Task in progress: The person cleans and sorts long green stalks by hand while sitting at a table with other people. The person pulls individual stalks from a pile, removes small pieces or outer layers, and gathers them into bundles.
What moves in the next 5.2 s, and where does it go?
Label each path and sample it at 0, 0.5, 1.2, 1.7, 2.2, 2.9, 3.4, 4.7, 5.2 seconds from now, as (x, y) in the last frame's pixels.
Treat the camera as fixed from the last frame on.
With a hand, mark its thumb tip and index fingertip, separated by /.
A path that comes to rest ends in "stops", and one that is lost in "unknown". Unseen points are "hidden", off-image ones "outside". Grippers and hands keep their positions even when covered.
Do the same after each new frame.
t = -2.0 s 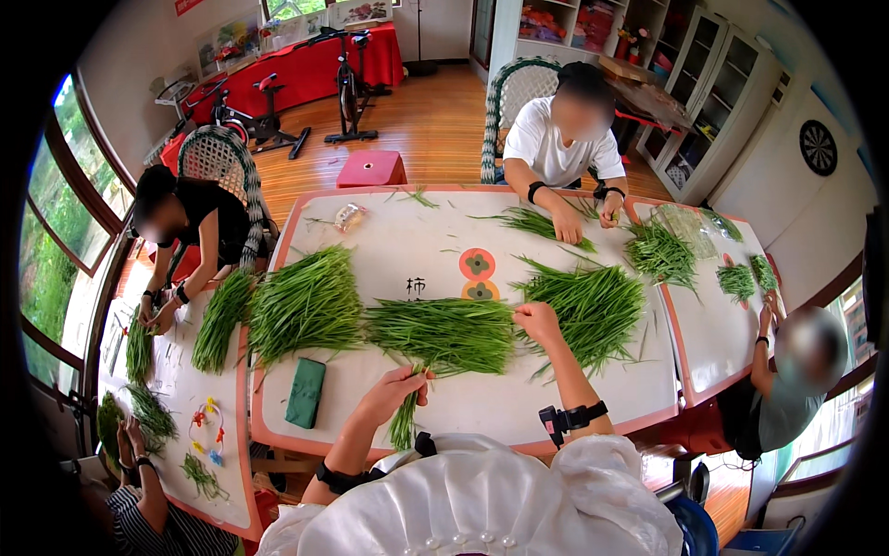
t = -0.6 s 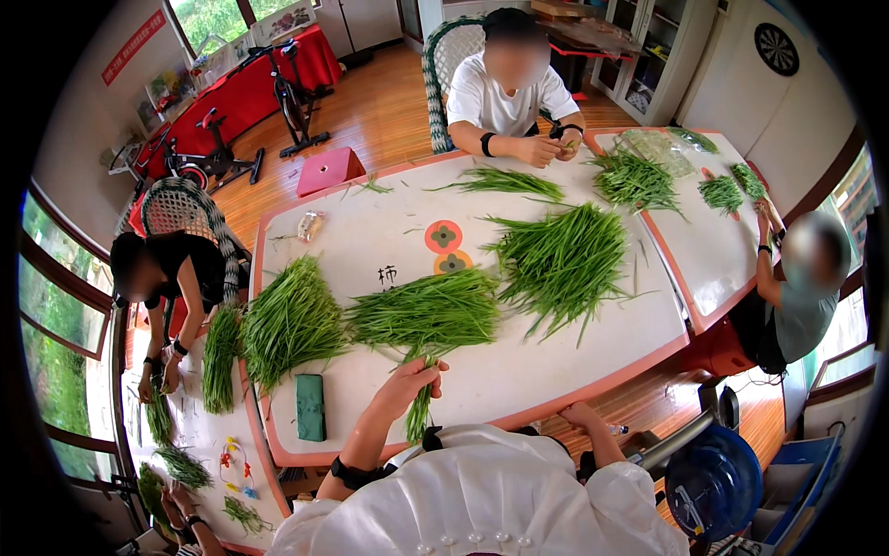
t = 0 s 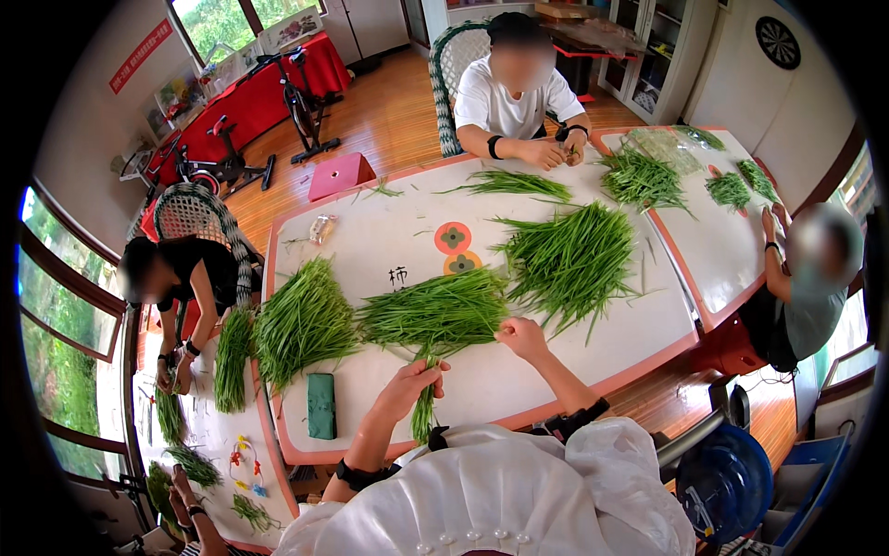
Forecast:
bunch of green stalks: (424, 400) (419, 400) (432, 380) (434, 389) (429, 388) (411, 379) (415, 376) (418, 387) (418, 389)
left hand: (437, 370)/(447, 371) (430, 371)/(441, 372) (446, 346)/(453, 349) (452, 352)/(458, 357) (447, 349)/(455, 356) (401, 332)/(415, 334) (398, 332)/(411, 331) (416, 347)/(427, 350) (416, 349)/(427, 352)
right hand: (499, 336)/(506, 332) (498, 340)/(499, 341) (485, 356)/(483, 343) (465, 337)/(462, 336) (451, 342)/(452, 344) (440, 360)/(433, 370) (472, 362)/(473, 363) (490, 342)/(491, 333) (487, 350)/(493, 347)

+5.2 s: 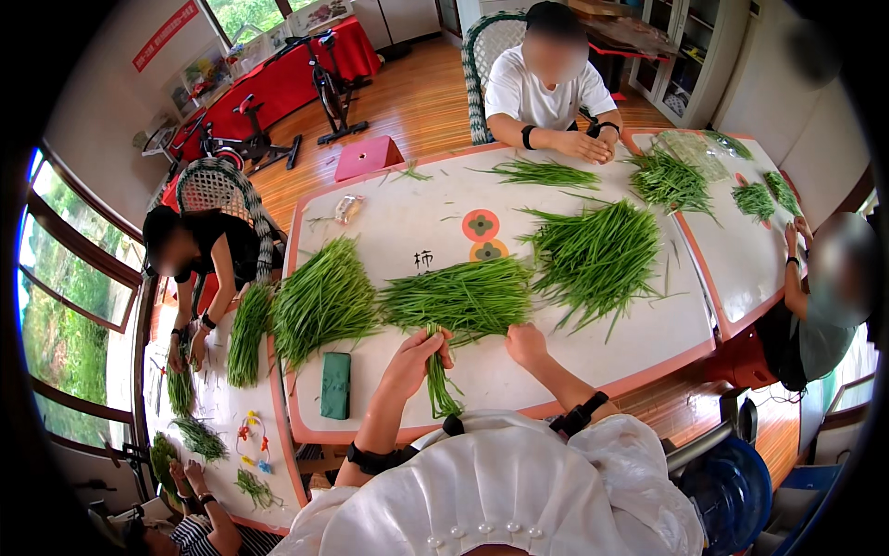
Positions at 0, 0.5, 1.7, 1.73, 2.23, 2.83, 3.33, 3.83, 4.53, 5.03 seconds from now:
bunch of green stalks: (436, 374) (442, 369) (444, 360) (443, 360) (439, 357) (443, 354) (444, 355) (446, 357) (443, 363) (432, 364)
left hand: (437, 334)/(448, 337) (453, 331)/(462, 333) (433, 313)/(446, 312) (431, 312)/(443, 311) (425, 312)/(439, 310) (426, 309)/(438, 308) (426, 311)/(438, 310) (427, 314)/(437, 312) (423, 315)/(435, 315) (424, 323)/(436, 322)
right hand: (506, 340)/(512, 338) (510, 340)/(509, 339) (465, 325)/(455, 340) (462, 330)/(453, 347) (464, 338)/(454, 354) (459, 338)/(464, 333) (471, 324)/(467, 331) (536, 375)/(534, 382) (563, 406)/(572, 406) (519, 316)/(524, 323)

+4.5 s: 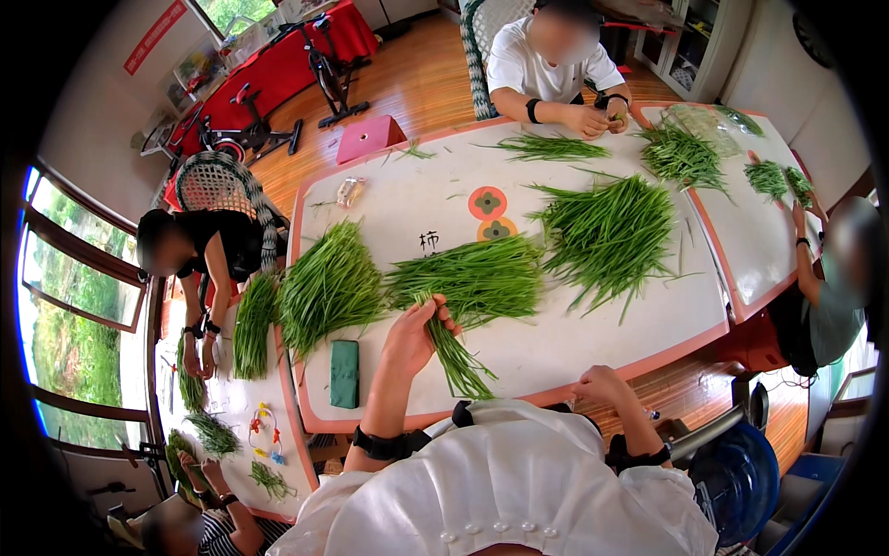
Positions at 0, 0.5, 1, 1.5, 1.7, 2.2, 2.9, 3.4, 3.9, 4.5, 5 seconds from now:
bunch of green stalks: (451, 350) (441, 352) (450, 356) (448, 354) (449, 355) (437, 362) (449, 356) (460, 320) (453, 327) (438, 345) (452, 345)
left hand: (429, 301)/(442, 300) (431, 308)/(443, 307) (443, 315)/(455, 315) (442, 313)/(455, 312) (442, 315)/(456, 313) (426, 321)/(439, 318) (445, 313)/(457, 315) (464, 279)/(477, 280) (456, 282)/(468, 283) (430, 300)/(446, 297) (448, 299)/(462, 294)
right hand: (576, 389)/(585, 389) (530, 296)/(535, 303) (590, 411)/(601, 408) (590, 408)/(603, 402) (571, 361)/(578, 362) (535, 286)/(537, 284) (562, 303)/(566, 301) (526, 301)/(531, 296) (493, 266)/(500, 268) (500, 281)/(503, 292) (522, 311)/(521, 315)

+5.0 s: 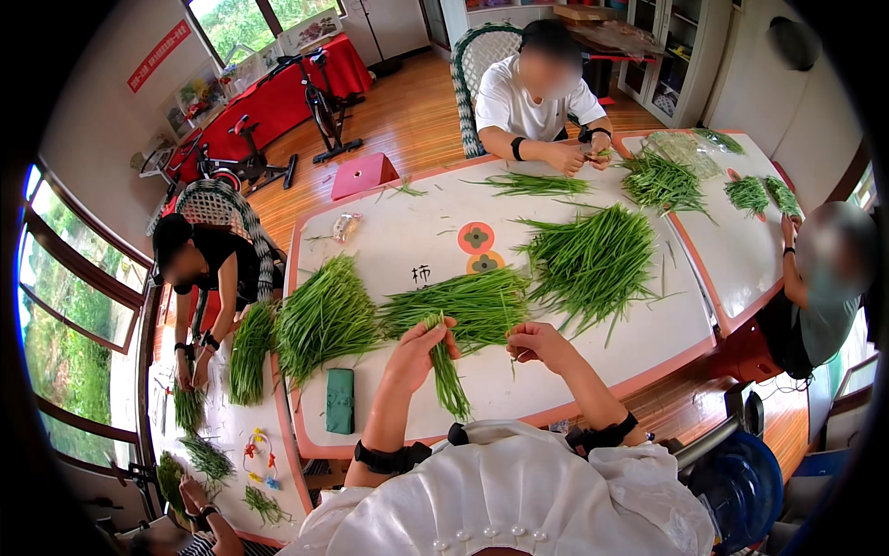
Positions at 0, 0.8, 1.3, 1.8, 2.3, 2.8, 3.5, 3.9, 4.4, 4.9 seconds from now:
bunch of green stalks: (444, 368) (453, 359) (443, 355) (412, 350) (407, 353) (385, 356) (313, 307) hidden hidden hidden
left hand: (440, 325)/(453, 321) (443, 318)/(455, 319) (409, 305)/(420, 302) (363, 297)/(374, 289) (351, 299)/(361, 291) (335, 307)/(344, 299) (296, 265)/(297, 265) (335, 272)/(330, 269) (340, 324)/(352, 321) (449, 479)/(447, 468)
right hand: (511, 337)/(510, 340) (493, 351)/(493, 357) (552, 365)/(546, 369) (599, 424)/(603, 429) (571, 418)/(572, 411) (570, 428)/(571, 426) (578, 440)/(579, 444) (577, 456)/(579, 459) (546, 467)/(548, 469) (488, 444)/(488, 442)

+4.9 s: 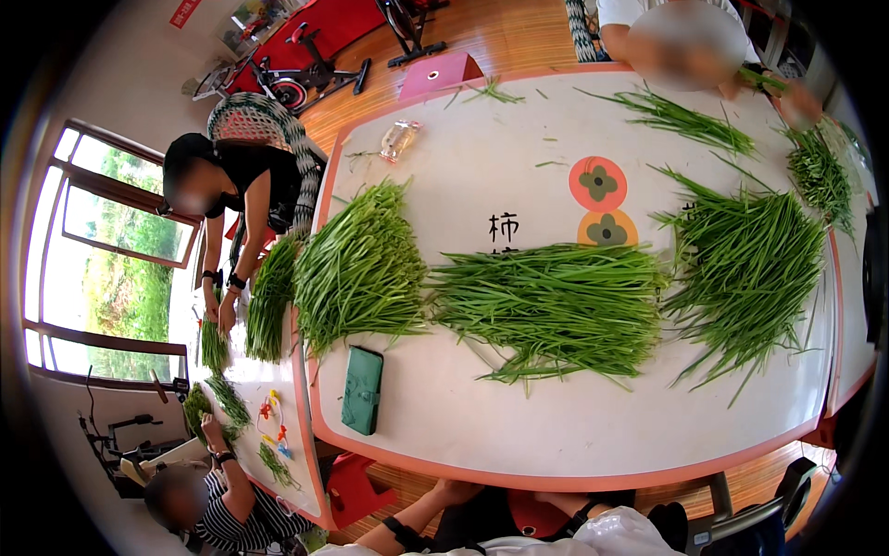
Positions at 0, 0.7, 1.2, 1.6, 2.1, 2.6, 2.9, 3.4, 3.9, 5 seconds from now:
right hand: (540, 464)/(541, 458) (613, 38)/(618, 30) (523, 445)/(521, 434) (533, 459)/(536, 451) (524, 486)/(521, 476) (604, 478)/(601, 467) (617, 464)/(611, 455) (620, 468)/(613, 459) (621, 467)/(611, 459) (646, 344)/(655, 334)

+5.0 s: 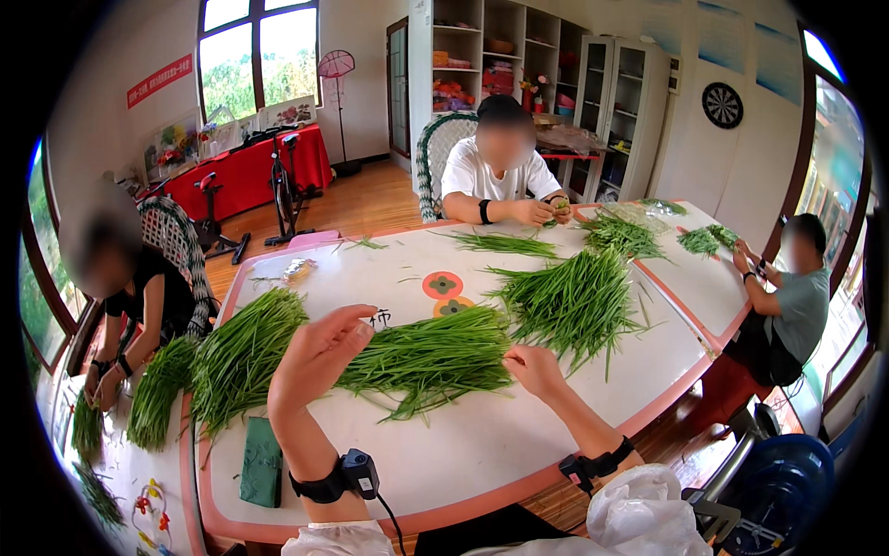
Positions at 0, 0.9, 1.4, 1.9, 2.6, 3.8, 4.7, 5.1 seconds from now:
single green stalk: hidden hidden hidden (425, 369) (409, 363) (383, 328) (413, 334) (412, 352)
left hand: (364, 330)/(371, 316) (420, 304)/(430, 304) (428, 311)/(437, 311) (448, 319)/(454, 326) (426, 308)/(442, 322) (363, 275)/(383, 278) (399, 283)/(420, 290) (400, 283)/(419, 289)
right hand: (505, 363)/(509, 359) (494, 335)/(499, 334) (491, 344)/(493, 343) (458, 322)/(461, 304) (441, 295)/(442, 295) (397, 353)/(399, 338) (440, 328)/(433, 332) (492, 357)/(484, 364)

